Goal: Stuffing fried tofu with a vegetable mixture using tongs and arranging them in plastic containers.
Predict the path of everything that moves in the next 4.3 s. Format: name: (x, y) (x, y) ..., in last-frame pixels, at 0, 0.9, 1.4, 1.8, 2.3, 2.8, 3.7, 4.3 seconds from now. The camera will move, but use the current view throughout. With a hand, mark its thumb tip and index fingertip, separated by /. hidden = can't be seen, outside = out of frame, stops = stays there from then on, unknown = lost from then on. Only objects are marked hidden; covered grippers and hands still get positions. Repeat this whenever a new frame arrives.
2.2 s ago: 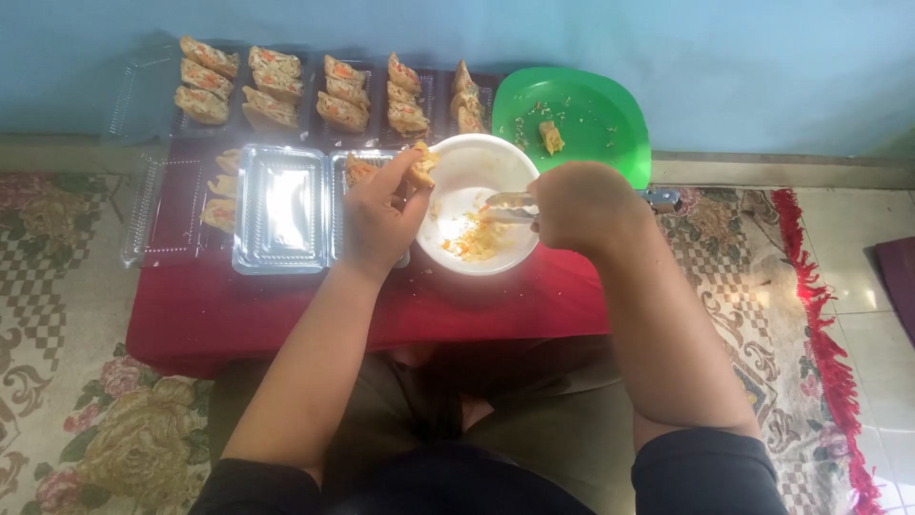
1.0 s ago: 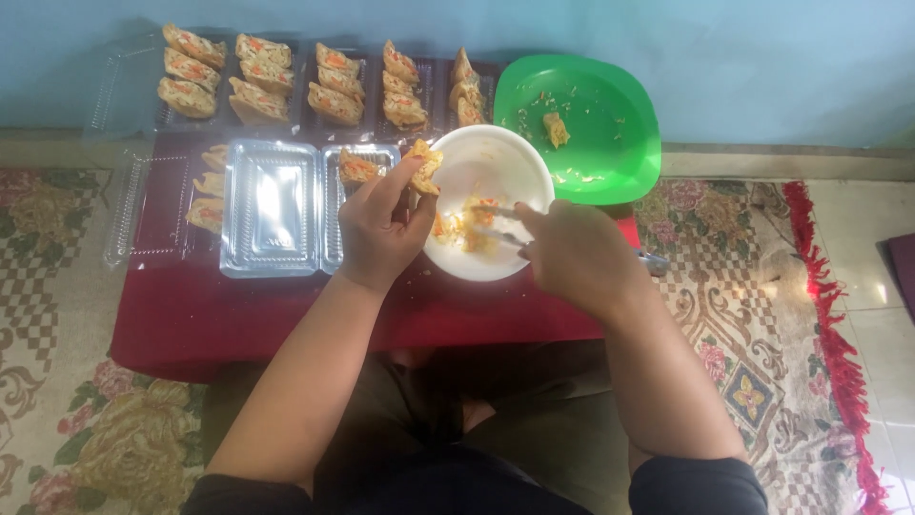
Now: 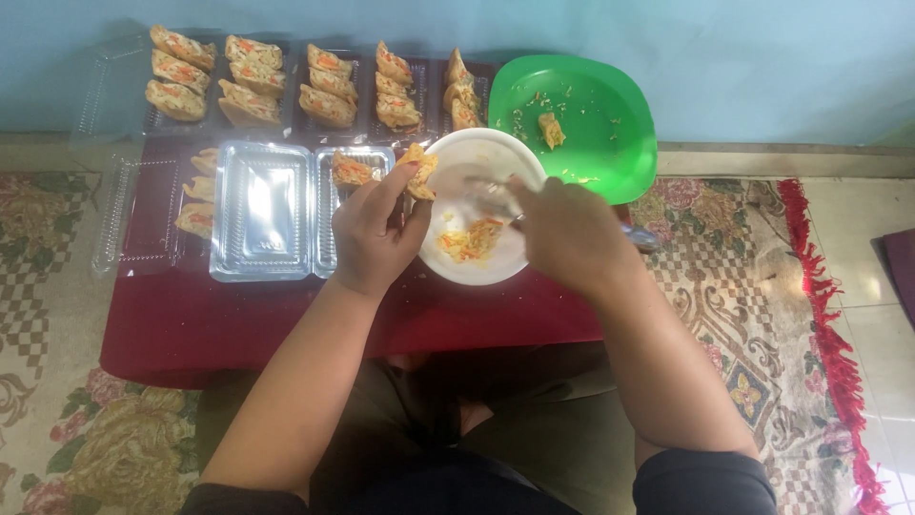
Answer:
fried tofu piece: (419, 172) (413, 170) (409, 168) (400, 163) (383, 152) (408, 107) (442, 157) (439, 160)
metal tongs: (518, 207) (525, 237) (516, 247) (511, 234) (511, 210) (558, 132) (521, 144) (527, 151)
left hand: (426, 191)/(415, 167) (417, 191)/(411, 167) (412, 188)/(405, 161) (401, 184)/(394, 155) (388, 174)/(374, 142) (393, 143)/(398, 75) (422, 181)/(437, 134) (423, 186)/(436, 139)
right hand: (520, 224)/(520, 189) (536, 246)/(535, 245) (520, 253)/(528, 256) (526, 240)/(529, 245) (518, 215)/(523, 218) (580, 148)/(553, 111) (536, 155)/(510, 129) (544, 161)/(523, 137)

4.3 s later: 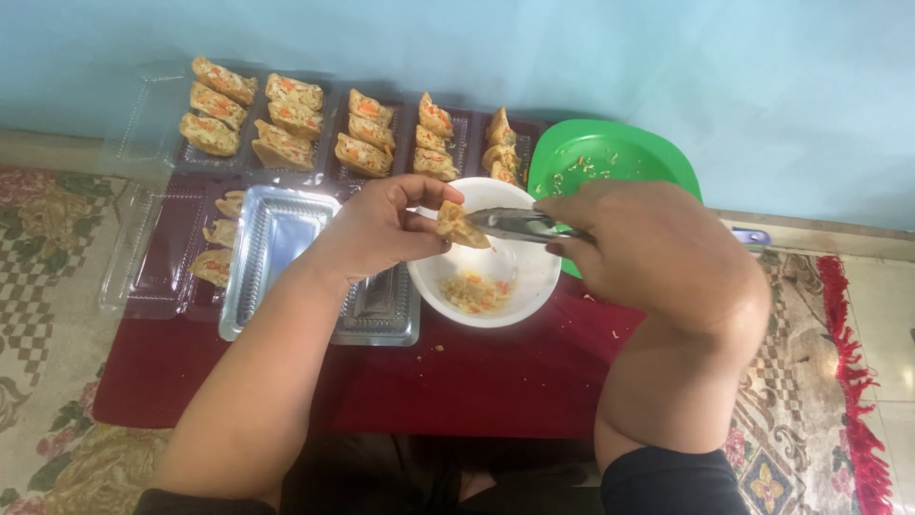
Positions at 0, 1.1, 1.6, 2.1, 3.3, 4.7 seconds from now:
metal tongs: (549, 227) (520, 276) (562, 242) (554, 219) (539, 235) (556, 231)
right hand: (565, 241)/(546, 211) (527, 284)/(534, 272) (595, 258)/(558, 236) (578, 234)/(556, 198) (555, 252)/(539, 231) (580, 251)/(557, 205)

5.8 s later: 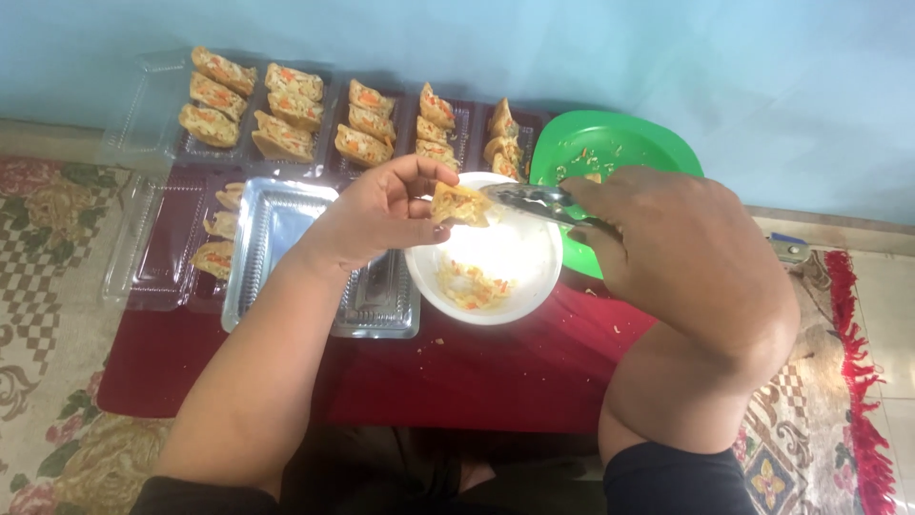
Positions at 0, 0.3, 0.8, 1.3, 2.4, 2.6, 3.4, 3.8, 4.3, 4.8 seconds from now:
fried tofu piece: (459, 206) (454, 209) (455, 196) (453, 198) (453, 195) (452, 191) (451, 193) (452, 196) (443, 186) (444, 182)
metal tongs: (566, 206) (554, 210) (516, 273) (535, 262) (537, 244) (541, 234) (545, 231) (561, 202) (553, 194) (574, 241)
left hand: (441, 238)/(450, 184) (441, 235)/(455, 186) (442, 228)/(450, 176) (443, 225)/(451, 173) (445, 220)/(448, 172) (443, 217)/(447, 170) (442, 218)/(444, 172) (435, 221)/(450, 176) (425, 206)/(441, 161) (423, 202)/(438, 154)
right hand: (594, 232)/(576, 188) (569, 236)/(552, 184) (523, 286)/(521, 266) (550, 280)/(549, 256) (544, 264)/(535, 229) (553, 252)/(559, 243) (558, 241)/(574, 245) (583, 229)/(572, 183) (576, 226)/(563, 171) (606, 265)/(579, 235)

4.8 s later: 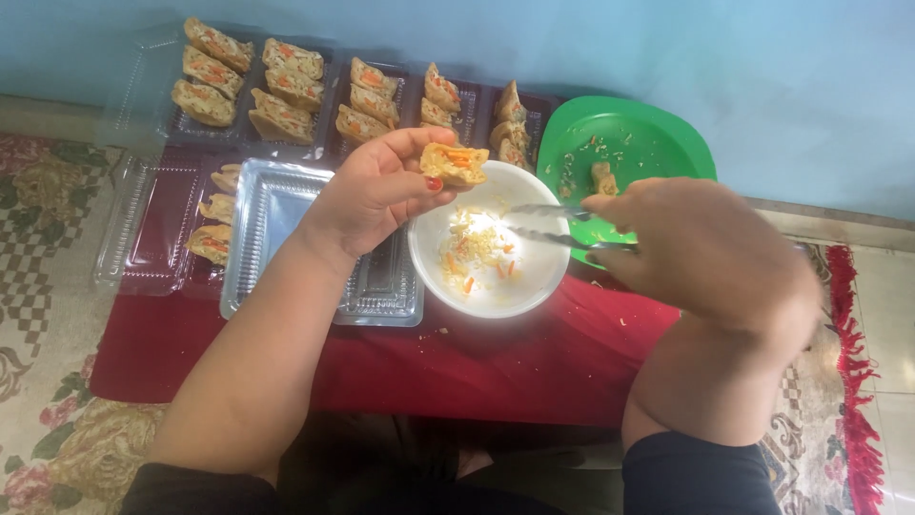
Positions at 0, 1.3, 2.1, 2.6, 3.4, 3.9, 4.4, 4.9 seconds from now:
fried tofu piece: (453, 164) (455, 176) (455, 177) (437, 174) (439, 179) (452, 173) (459, 177) (459, 182)
metal tongs: (586, 229) (548, 188) (561, 186) (577, 238) (538, 237) (513, 222) (565, 228) (552, 191)
left hand: (431, 184)/(447, 134) (443, 202)/(457, 154) (434, 194)/(453, 151) (429, 172)/(432, 148) (438, 181)/(438, 161) (441, 190)/(446, 152) (435, 208)/(449, 152) (439, 213)/(452, 158)
right hand: (620, 253)/(592, 222) (564, 211)/(561, 173) (577, 214)/(569, 158) (599, 264)/(583, 222) (548, 249)/(561, 249) (527, 231)/(535, 240) (586, 244)/(565, 218) (567, 215)/(555, 164)

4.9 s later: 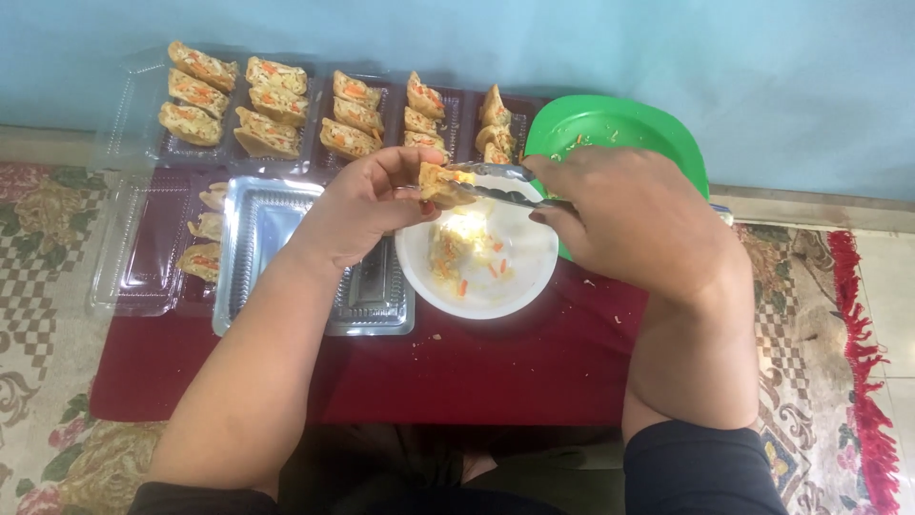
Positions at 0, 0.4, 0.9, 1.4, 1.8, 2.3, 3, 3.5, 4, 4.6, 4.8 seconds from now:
metal tongs: (532, 187) (543, 182) (523, 232) (507, 238) (566, 194) (524, 191) (553, 199) (507, 245) (482, 229) (515, 228) (548, 197)
left hand: (425, 216)/(435, 162) (423, 219)/(437, 164) (427, 182)/(427, 163) (443, 210)/(441, 169) (425, 214)/(431, 161) (427, 215)/(436, 164) (423, 215)/(430, 159) (432, 208)/(434, 156) (426, 206)/(429, 154) (427, 209)/(430, 159) (425, 214)/(434, 161)
right hand: (547, 210)/(534, 161) (562, 207)/(548, 156) (540, 249)/(539, 234) (519, 253)/(531, 251) (594, 206)/(577, 193) (534, 210)/(521, 162) (578, 222)/(565, 176) (520, 260)/(519, 245) (503, 245)/(484, 223) (531, 247)/(514, 233) (587, 213)/(547, 172)

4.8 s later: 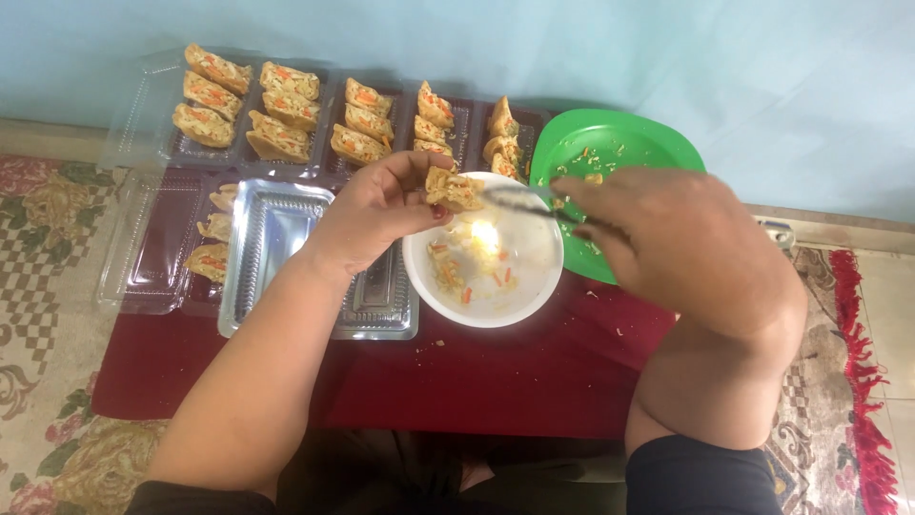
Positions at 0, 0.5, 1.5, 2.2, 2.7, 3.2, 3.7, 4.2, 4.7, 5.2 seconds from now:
fried tofu piece: (453, 190) (454, 196) (441, 193) (442, 193) (452, 201) (451, 201) (452, 200) (448, 198) (445, 199) (446, 207)
metal tongs: (563, 207) (551, 191) (525, 242) (533, 236) (549, 207) (541, 205) (549, 200) (552, 210) (578, 199) (581, 204)
left hand: (437, 220)/(448, 167) (438, 222)/(452, 174) (435, 197)/(438, 174) (447, 223)/(451, 173) (442, 227)/(458, 179) (447, 226)/(458, 178) (443, 228)/(457, 176) (442, 224)/(451, 178) (435, 198)/(439, 181) (435, 210)/(441, 192)
right hand: (601, 226)/(563, 183) (578, 216)/(555, 162) (553, 267)/(514, 224) (549, 253)/(542, 249) (571, 233)/(543, 183) (560, 230)/(542, 172) (580, 224)/(554, 167) (577, 237)/(554, 180) (605, 233)/(584, 174) (615, 240)/(589, 176)

